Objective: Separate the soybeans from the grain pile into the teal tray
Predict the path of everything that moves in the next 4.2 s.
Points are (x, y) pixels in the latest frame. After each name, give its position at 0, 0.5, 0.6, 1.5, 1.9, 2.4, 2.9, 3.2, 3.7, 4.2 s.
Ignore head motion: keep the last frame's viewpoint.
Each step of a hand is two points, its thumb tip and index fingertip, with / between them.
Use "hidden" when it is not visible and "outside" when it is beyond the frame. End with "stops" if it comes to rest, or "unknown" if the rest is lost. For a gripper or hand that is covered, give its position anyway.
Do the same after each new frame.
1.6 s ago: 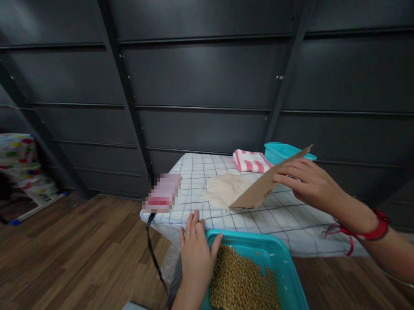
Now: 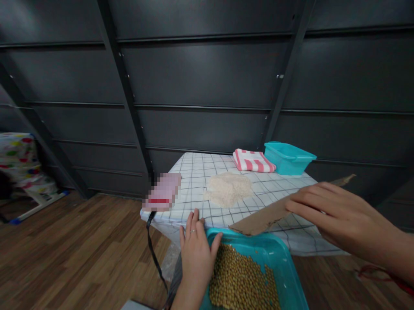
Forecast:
brown cardboard sheet: (285, 209) (280, 181) (271, 174) (257, 181) (256, 166) (265, 168) (264, 161) (262, 161) (257, 159) (252, 159)
right hand: (312, 205)/(285, 212) (302, 179)/(279, 177) (281, 171)/(266, 171) (267, 178)/(256, 177) (264, 165)/(253, 163) (272, 163)/(259, 164) (269, 157)/(259, 155) (262, 155)/(254, 153) (257, 151)/(251, 151) (248, 151)/(246, 148)

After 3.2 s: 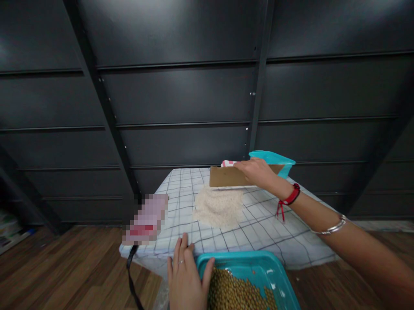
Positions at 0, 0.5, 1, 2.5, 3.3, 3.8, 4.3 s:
brown cardboard sheet: (241, 177) (237, 175) (232, 175) (230, 179) (245, 176) (233, 181) (207, 209)
left hand: (207, 257)/(195, 248) (207, 257)/(196, 245) (206, 257)/(196, 244) (206, 256)/(194, 244) (208, 253)/(196, 243) (203, 253)/(193, 244) (190, 261)/(180, 249)
right hand: (240, 171)/(233, 169) (236, 167)/(231, 167) (228, 167)/(226, 164) (232, 176)/(228, 177) (247, 172)/(242, 172) (235, 180)/(228, 181) (194, 197)/(193, 200)

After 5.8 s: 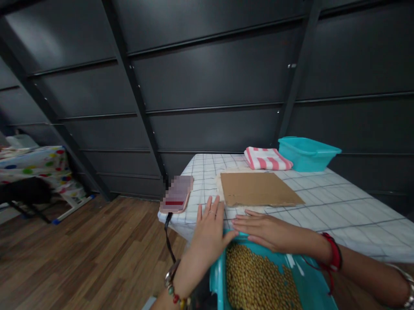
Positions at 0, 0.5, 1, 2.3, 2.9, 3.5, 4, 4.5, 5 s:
brown cardboard sheet: (257, 189) (259, 188) (264, 180) (278, 179) (273, 175) (278, 187) (260, 173) (252, 167) (259, 171)
left hand: (237, 232)/(223, 204) (245, 234)/(230, 210) (248, 234)/(232, 210) (249, 233)/(234, 210) (249, 233)/(232, 210) (247, 232)/(231, 210) stops
right hand: (247, 243)/(230, 229) (266, 201)/(257, 190) (272, 185)/(264, 185) (291, 176)/(285, 181) (290, 175)/(281, 177) (299, 188)/(286, 190) (273, 174)/(264, 175) (261, 168)/(253, 169) (269, 170)/(262, 172)

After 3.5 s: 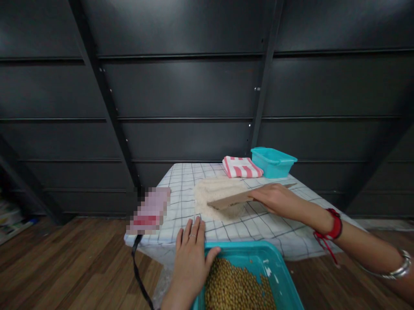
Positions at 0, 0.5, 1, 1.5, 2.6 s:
brown cardboard sheet: (245, 197) (230, 184) (223, 178) (229, 182) (241, 193)
right hand: (261, 196)/(252, 199) (241, 184)/(234, 186) (231, 179)/(225, 180) (239, 180)/(233, 183) (257, 191)/(251, 194)

